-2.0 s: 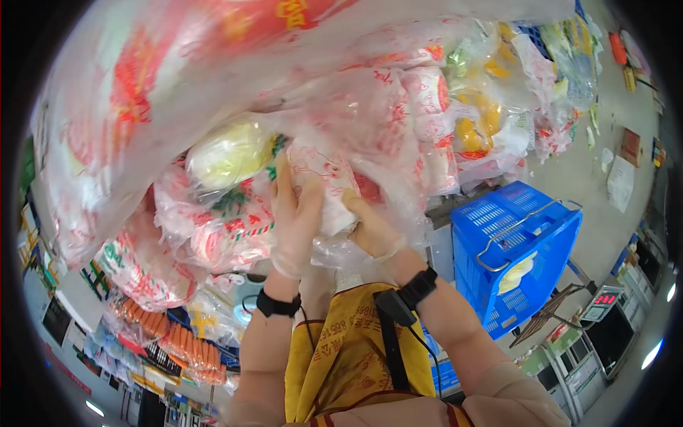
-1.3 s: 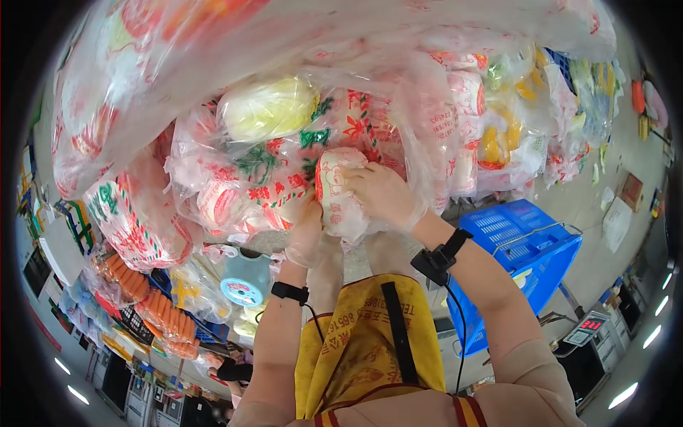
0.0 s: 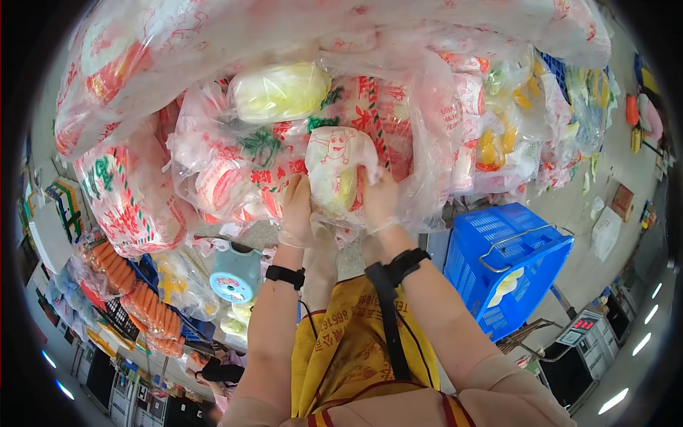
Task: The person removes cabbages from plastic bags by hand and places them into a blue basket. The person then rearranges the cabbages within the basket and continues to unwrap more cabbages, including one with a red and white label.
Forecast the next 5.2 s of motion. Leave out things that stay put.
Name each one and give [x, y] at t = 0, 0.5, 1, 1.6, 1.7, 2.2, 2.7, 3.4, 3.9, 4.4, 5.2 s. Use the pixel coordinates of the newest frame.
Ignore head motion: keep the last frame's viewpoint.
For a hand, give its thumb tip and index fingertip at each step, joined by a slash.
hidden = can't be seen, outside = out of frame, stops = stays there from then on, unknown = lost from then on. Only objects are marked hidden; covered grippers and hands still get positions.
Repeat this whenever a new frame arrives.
pale green napa cabbage: [337, 173] [377, 142] [395, 130] [401, 127] [388, 154] [330, 150] [372, 139] [374, 145] stops
pale green napa cabbage: hidden hidden hidden hidden hidden hidden hidden [417, 152] [403, 143] [405, 165] [388, 165]
red-printed white cabbage wrapper: [340, 163] [389, 157] [456, 152] [422, 130] [413, 143] [535, 150] [519, 157] hidden hidden hidden hidden
white wrapper with red and yellow label: hidden hidden hidden hidden hidden hidden hidden [417, 152] [403, 143] [408, 165] [388, 165]
left hand: [307, 181]/[308, 174] [328, 179]/[319, 161] [383, 171]/[381, 155] [399, 144]/[393, 114] [386, 154]/[383, 135] [313, 148]/[318, 138] [427, 212]/[421, 202] [408, 163]/[416, 153] [365, 127]/[385, 118] [323, 139]/[381, 123] unknown
right hand: [357, 176]/[367, 164] [394, 170]/[388, 149] [540, 141]/[533, 123] [438, 113]/[440, 97] [440, 131]/[438, 112] [577, 160]/[576, 149] [380, 163]/[385, 135] [443, 135]/[436, 129] [432, 146]/[432, 105] [455, 200]/[433, 133] [424, 206]/[423, 192]

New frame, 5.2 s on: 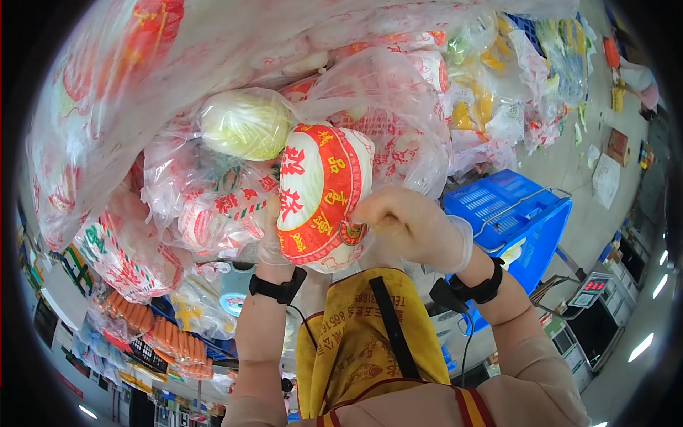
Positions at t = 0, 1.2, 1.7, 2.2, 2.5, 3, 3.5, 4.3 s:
pale green napa cabbage: [323, 196] [308, 210] [342, 252] [351, 274] [383, 264] hidden hidden [300, 218]
white wrapper with red and yellow label: [323, 196] [318, 218] [349, 246] [359, 264] [372, 266] [388, 233] [452, 195] [490, 169]
right hand: [370, 229]/[364, 217] [378, 235]/[375, 210] [406, 210]/[390, 175] [416, 222]/[404, 206] [407, 249]/[389, 223] [432, 238]/[421, 223] [461, 200]/[476, 155] [556, 160]/[553, 151]

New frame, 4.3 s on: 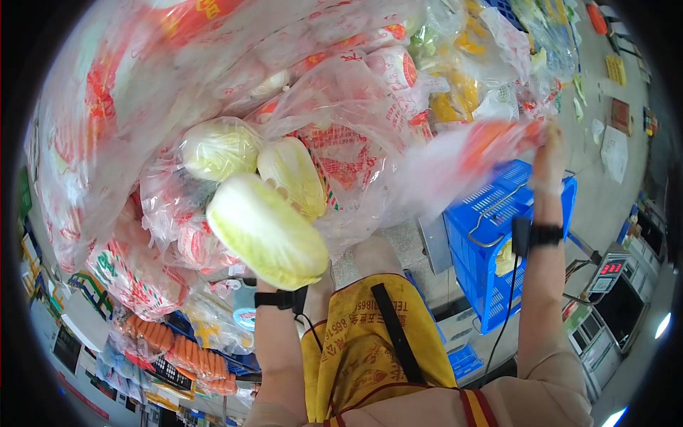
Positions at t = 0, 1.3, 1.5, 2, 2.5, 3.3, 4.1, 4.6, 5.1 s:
pale green napa cabbage: [293, 176] [424, 314] [511, 290] [535, 223] [526, 204] stops
pale green napa cabbage: [267, 232] [223, 296] [288, 301] [422, 309] [498, 267] [496, 274] stops
plump yellow-white napa cabbage: [221, 148] [221, 148] [221, 148] [221, 148] [221, 148] [221, 148] [221, 148] [221, 148] [240, 189]
large clear plastic bag with red and green print: [288, 165] [288, 165] [288, 165] [288, 165] [288, 165] [288, 165] [288, 165] [264, 184] [266, 181]
left hand: [252, 215]/[275, 189] [203, 268]/[232, 227] [323, 263]/[333, 217] [477, 260]/[455, 244] [539, 261]/[520, 246] [531, 274]/[525, 256] [448, 260]/[450, 252] [201, 169]/[210, 169] [206, 178]/[218, 169]
right hand: [541, 134]/[538, 126] [482, 326]/[444, 272] [547, 293]/[531, 268] [551, 222]/[548, 217] [544, 243]/[543, 224] [504, 271]/[510, 274] [533, 272]/[548, 260] [267, 167]/[264, 153] [237, 177]/[249, 159]

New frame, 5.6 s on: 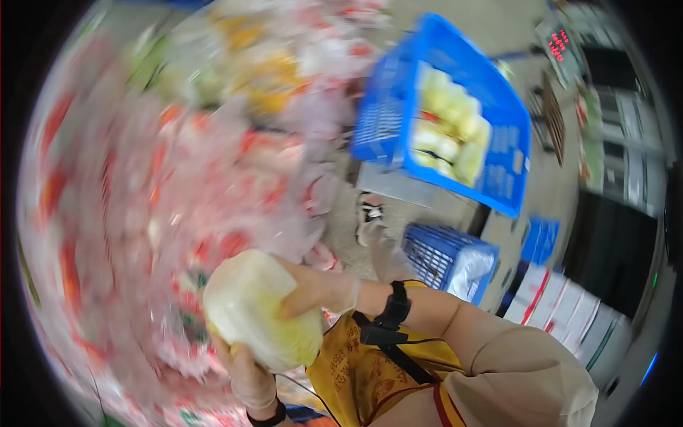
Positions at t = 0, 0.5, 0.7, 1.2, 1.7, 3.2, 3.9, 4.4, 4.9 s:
plump yellow-white napa cabbage: [261, 310] [505, 159] [509, 164] [455, 149] [468, 157] hidden hidden hidden hidden
yellow napa cabbage: hidden hidden hidden hidden hidden hidden [193, 329] [200, 327] [229, 310]
white wrapper with red and yellow label: hidden hidden hidden hidden hidden hidden [193, 329] [200, 327] [230, 311]
large clear plastic bag with red and green print: [229, 240] [229, 240] [229, 240] hidden hidden [213, 292] [215, 264] [223, 259] [223, 259]
left hand: [241, 341]/[218, 303] [505, 150]/[483, 130] [505, 146]/[491, 133] [463, 128]/[455, 135] [475, 161]/[465, 138] [214, 358]/[200, 349] [176, 347]/[163, 341] [209, 350]/[188, 342] [227, 326]/[213, 317]
right hand: [280, 315]/[247, 265] [527, 159]/[508, 146] [523, 159]/[512, 150] [465, 159]/[462, 153] [488, 178]/[484, 170] [232, 354]/[220, 342] [184, 245]/[177, 237] [209, 317]/[190, 297] [217, 282]/[218, 280]

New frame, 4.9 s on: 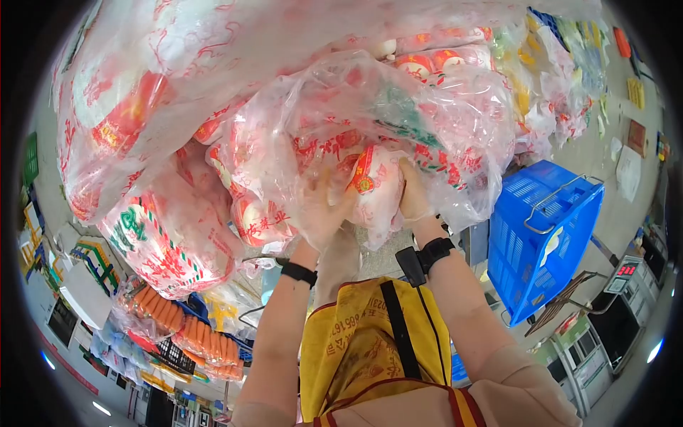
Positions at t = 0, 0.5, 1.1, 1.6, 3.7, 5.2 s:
yellow napa cabbage: [376, 187] [399, 244] [436, 266] [423, 286] [409, 265] [366, 90]
white wrapper with red and yellow label: [376, 189] [399, 244] [437, 268] [456, 300] [583, 146] [559, 139]
large clear plastic bag with red and green print: [374, 133] [374, 133] [374, 133] [374, 133] [374, 133] [364, 146]
left hand: [358, 197]/[343, 171] [374, 205]/[396, 201] [398, 219]/[430, 213] [396, 240]/[443, 234] [393, 233]/[410, 225] [348, 169]/[355, 169]
right hand: [404, 158]/[391, 154] [432, 202]/[416, 185] [457, 293]/[456, 281] [497, 345]/[488, 342] [589, 169]/[593, 161] [548, 166]/[570, 158]

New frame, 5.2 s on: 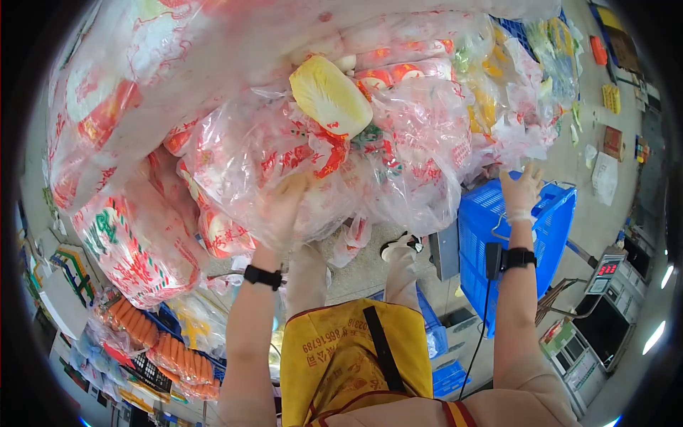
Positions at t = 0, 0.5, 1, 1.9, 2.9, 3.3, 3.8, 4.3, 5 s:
white and yellow napa cabbage: hidden [213, 150] [202, 160] [292, 210] [375, 243] [384, 263] [385, 262] [386, 247] hidden
white wrapper with red cartoon print: hidden [213, 150] [202, 160] [292, 208] [404, 250] [415, 265] [416, 265] [405, 246] hidden
large clear plastic bag with red and green print: [326, 160] [308, 164] [308, 168] [343, 166] stops
left hand: [301, 177]/[309, 178] [222, 183]/[209, 160] [189, 175]/[170, 160] [249, 184]/[282, 177] [352, 210]/[362, 205] [357, 224]/[367, 218] [364, 237]/[386, 237] [343, 218]/[367, 207] unknown
right hand: [509, 168]/[532, 159] [250, 178]/[244, 172] [210, 151]/[214, 147] [332, 205]/[335, 166] [437, 234]/[436, 224] [443, 257]/[436, 254] [467, 276]/[461, 276] [434, 251]/[440, 216] [437, 220]/[448, 184]

